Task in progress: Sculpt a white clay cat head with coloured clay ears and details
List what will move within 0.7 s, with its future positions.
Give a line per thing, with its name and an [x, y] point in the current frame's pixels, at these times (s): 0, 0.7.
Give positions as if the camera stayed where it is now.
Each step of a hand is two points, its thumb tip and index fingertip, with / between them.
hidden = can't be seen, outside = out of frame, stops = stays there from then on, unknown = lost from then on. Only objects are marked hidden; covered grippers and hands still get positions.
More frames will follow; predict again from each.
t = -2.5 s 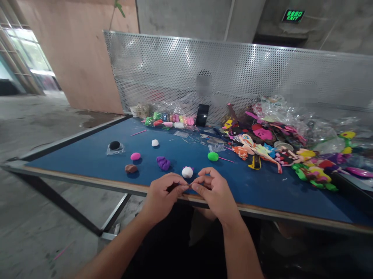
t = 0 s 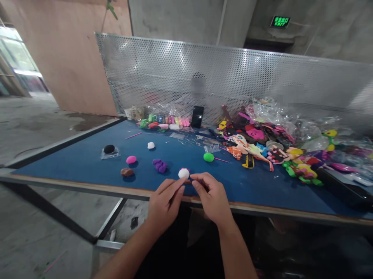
left hand: [182, 189]/[188, 179] [176, 230]/[183, 224]

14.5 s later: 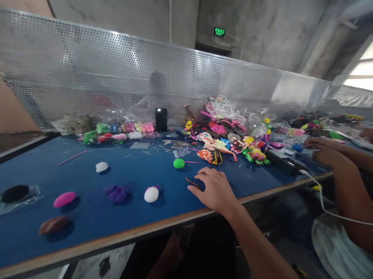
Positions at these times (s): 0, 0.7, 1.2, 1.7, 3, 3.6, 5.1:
thin brown clay strip: [193, 183] [177, 203] [186, 199] [186, 199] [186, 203] stops
right hand: [190, 185]/[194, 181] [183, 210]/[178, 209] [188, 197]/[185, 198] [192, 195]/[184, 195] [190, 199]/[186, 202] [184, 198]/[183, 201] [192, 206]/[185, 204]

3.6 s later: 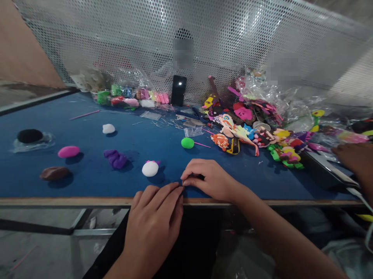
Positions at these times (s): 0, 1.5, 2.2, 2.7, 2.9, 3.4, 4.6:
left hand: [180, 197]/[185, 189] [178, 200]/[185, 190] [179, 200]/[183, 184] [179, 200]/[185, 183] [180, 200]/[185, 182] [179, 199]/[185, 178] [177, 202]/[181, 187]
right hand: [184, 182]/[182, 184] [191, 193]/[183, 188] [193, 189]/[188, 188] [192, 191]/[186, 190] [193, 189]/[188, 192] [197, 183]/[191, 183] [198, 188]/[191, 184]

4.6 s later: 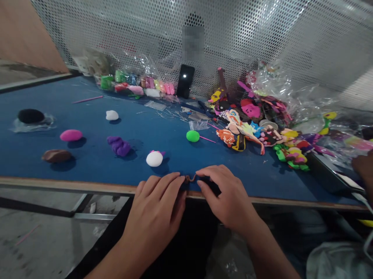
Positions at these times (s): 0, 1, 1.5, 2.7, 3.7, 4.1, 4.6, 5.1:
left hand: [181, 193]/[186, 180] [181, 194]/[184, 179] [181, 194]/[184, 180] [175, 192]/[180, 173] [187, 184]/[188, 174] [185, 184]/[185, 177] [182, 181]/[182, 176] [184, 183]/[182, 176]
right hand: [203, 182]/[195, 177] [200, 185]/[191, 179] [200, 188]/[192, 176] [192, 183]/[185, 174] [191, 189]/[189, 178] [190, 184]/[193, 167] [190, 188]/[195, 166] [192, 188]/[190, 177]

